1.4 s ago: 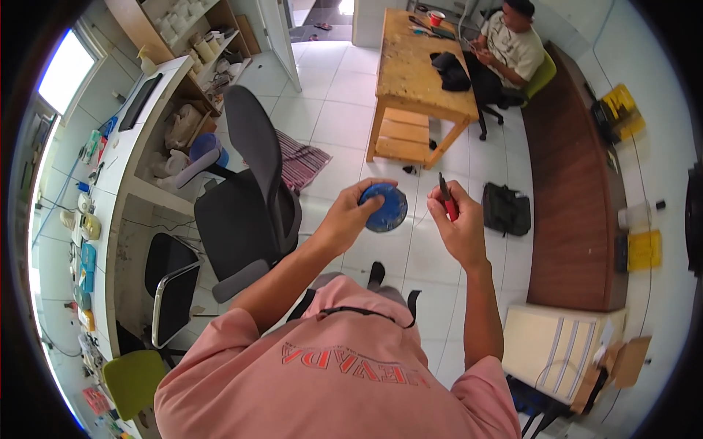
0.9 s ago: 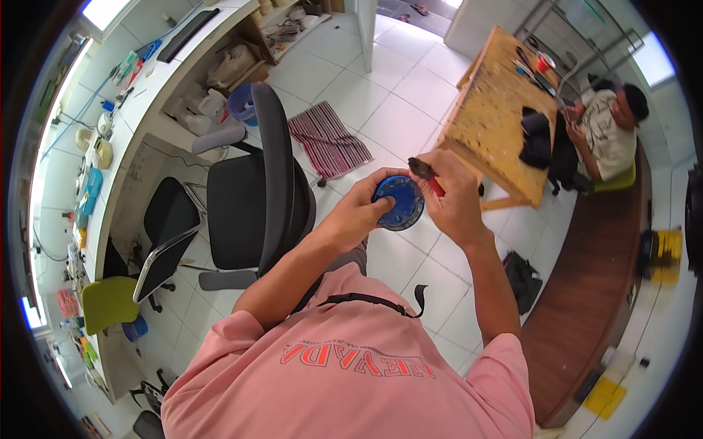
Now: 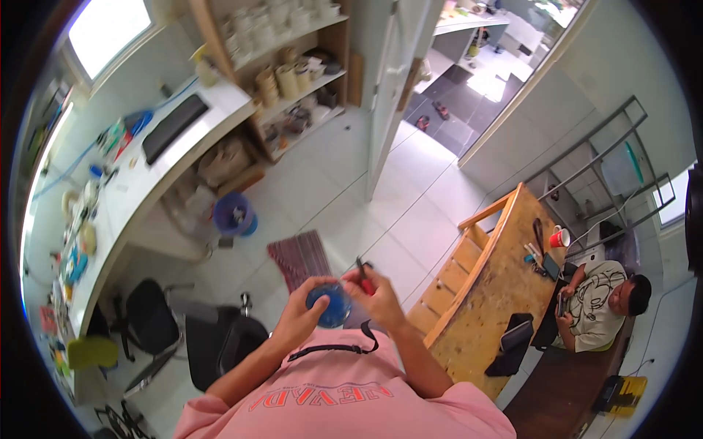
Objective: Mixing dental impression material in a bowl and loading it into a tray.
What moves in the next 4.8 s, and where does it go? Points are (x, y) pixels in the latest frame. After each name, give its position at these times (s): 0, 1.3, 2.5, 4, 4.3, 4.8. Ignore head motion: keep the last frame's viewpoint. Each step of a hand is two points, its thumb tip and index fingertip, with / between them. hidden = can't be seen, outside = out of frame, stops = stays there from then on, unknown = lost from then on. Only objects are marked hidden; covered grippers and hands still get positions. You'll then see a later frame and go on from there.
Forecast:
round blue mold: (328, 306) (451, 120) (470, 47) (481, 38) (478, 26) (469, 22)
red-handled pliers: (365, 279) (455, 129) (474, 66) (486, 52) (483, 38) (474, 27)
left hand: (328, 299)/(334, 284) (453, 128)/(449, 125) (467, 55)/(465, 57) (480, 39)/(479, 41) (464, 24)/(466, 27) (445, 23)/(453, 25)
right hand: (346, 285)/(346, 280) (454, 121)/(452, 128) (470, 60)/(470, 63) (482, 46)/(482, 49) (480, 35)/(480, 37) (471, 27)/(472, 29)

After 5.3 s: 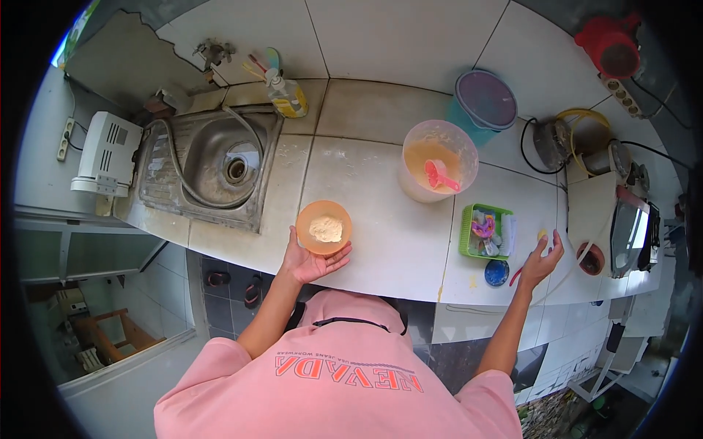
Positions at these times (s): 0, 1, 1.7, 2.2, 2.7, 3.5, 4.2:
orange mixing bowl: (324, 228) (203, 206) (178, 185) (176, 187) (175, 180) (231, 100) (223, 105)
light blue spatula: (272, 60) (272, 60) (197, 40) (202, 47) (198, 49) (214, 82) (209, 93)
left hand: (292, 224)/(338, 230) (203, 223)/(233, 206) (183, 182)/(207, 174) (183, 191)/(198, 180) (182, 186)/(193, 176) (230, 109)/(245, 102) (226, 110)/(239, 99)
right hand: (544, 236)/(553, 233) (305, 64)/(312, 68) (215, 43)/(240, 34) (219, 51)/(236, 44) (216, 50)/(234, 40) (244, 87)/(251, 81) (239, 97)/(240, 93)

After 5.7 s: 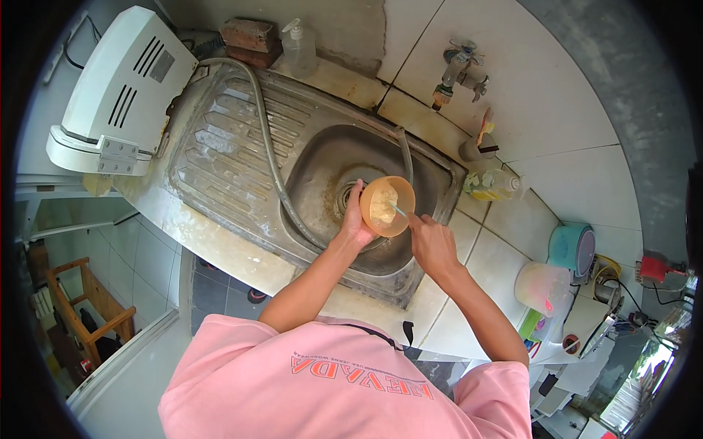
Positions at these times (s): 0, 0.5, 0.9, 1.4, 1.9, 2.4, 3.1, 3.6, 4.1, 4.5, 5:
orange mixing bowl: (388, 205) (380, 214) (385, 206) (380, 206) (377, 213) (379, 207) (378, 218) (377, 212) (373, 211) (419, 233) (457, 256)
light blue spatula: (404, 214) (402, 220) (402, 213) (394, 224) (398, 201) (396, 211) (381, 237) (378, 242) (384, 241) (442, 244) (479, 264)
left hand: (360, 181)/(385, 183) (359, 184)/(379, 189) (355, 186)/(380, 185) (351, 183)/(379, 183) (353, 185)/(377, 189) (348, 187)/(376, 186) (358, 190)/(384, 198) (351, 191)/(367, 190) (355, 195)/(376, 191) (403, 213)/(422, 212) (442, 234)/(460, 234)
right hand: (414, 228)/(411, 216) (421, 222)/(419, 218) (413, 233)/(411, 229) (410, 236)/(406, 228) (419, 219)/(413, 207) (404, 232)/(402, 227) (404, 242)/(400, 231) (393, 248)/(393, 251) (400, 249)/(401, 248) (438, 271)/(439, 271) (484, 287)/(483, 285)

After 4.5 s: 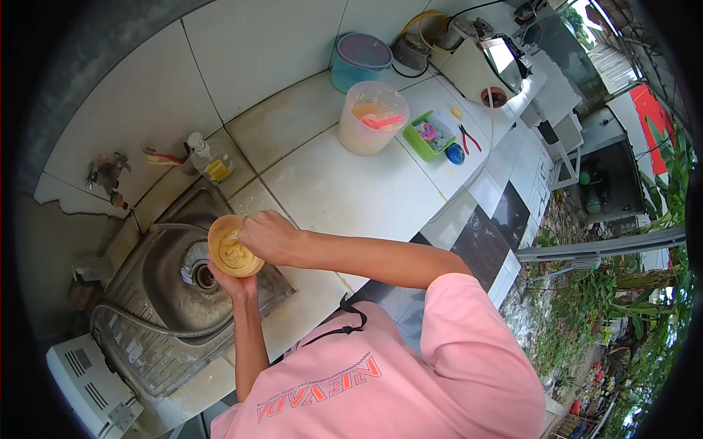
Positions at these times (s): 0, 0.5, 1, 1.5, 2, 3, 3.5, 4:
orange mixing bowl: (235, 246) (263, 222) (269, 233) (248, 230) (261, 237) (254, 248) (247, 244) (247, 255)
light blue spatula: (233, 239) (267, 209) (269, 234) (255, 220) (261, 230) (281, 248) (255, 247) (236, 231)
left hand: (207, 255)/(218, 235) (230, 232)/(243, 212) (234, 228)/(252, 214) (214, 246)/(231, 218) (231, 240)/(242, 218) (227, 256)/(234, 233) (224, 257)/(230, 234) (222, 263)/(230, 241)
right hand: (259, 252)/(263, 249) (298, 211)/(298, 210) (289, 223)/(283, 221) (291, 220)/(283, 214) (296, 222)/(277, 216) (293, 246)/(289, 246) (286, 238)/(264, 237) (254, 227)/(253, 219)

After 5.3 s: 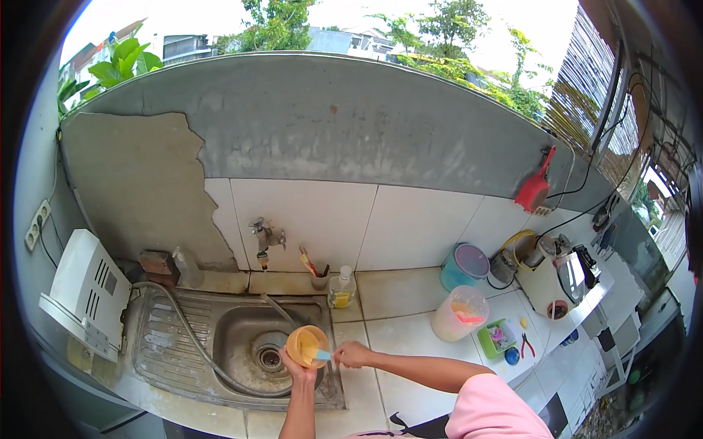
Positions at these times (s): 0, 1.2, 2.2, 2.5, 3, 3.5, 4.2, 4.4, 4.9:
orange mixing bowl: (308, 347) (311, 359) (299, 352) (316, 353) (287, 374) (279, 374) (303, 380) (284, 367) (286, 363)
light blue spatula: (324, 356) (328, 378) (327, 370) (332, 368) (297, 367) (282, 381) (291, 357) (300, 363) (288, 354)
left hand: (283, 346)/(294, 340) (290, 353)/(304, 343) (285, 345)/(300, 338) (292, 348)/(309, 338) (259, 370)/(269, 362) (250, 372)/(256, 358) (270, 360)/(299, 362) (246, 357)/(279, 350) (246, 354)/(276, 341)
right hand: (333, 358)/(338, 366) (338, 379)/(340, 386) (336, 377)/(338, 378) (339, 369)/(344, 374) (312, 366)/(315, 362) (296, 392)/(293, 397) (309, 344)/(316, 342) (331, 356)/(335, 355) (320, 363)/(301, 357)

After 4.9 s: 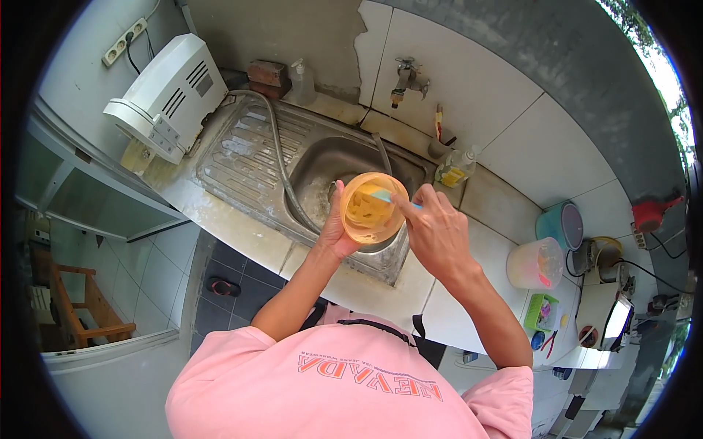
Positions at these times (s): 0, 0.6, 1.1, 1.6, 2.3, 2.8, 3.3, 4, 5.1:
orange mixing bowl: (373, 207) (388, 243) (443, 315) (455, 399) (490, 434) (506, 435) (508, 425) (512, 425) outside
light blue spatula: (386, 196) (421, 244) (435, 339) (448, 416) outside outside (493, 433) (499, 435) outside
left hand: (337, 180)/(374, 181) (382, 217)/(401, 224) (443, 296)/(457, 303) (462, 383)/(469, 391) (501, 421)/(500, 428) (513, 422)/(513, 428) (515, 414)/(517, 420) (521, 415)/(521, 421) outside
right hand: (413, 223)/(398, 206) (422, 272)/(426, 266) (439, 348)/(432, 348) (443, 421)/(438, 420) outside outside (491, 437)/(484, 437) (502, 436)/(497, 432) outside

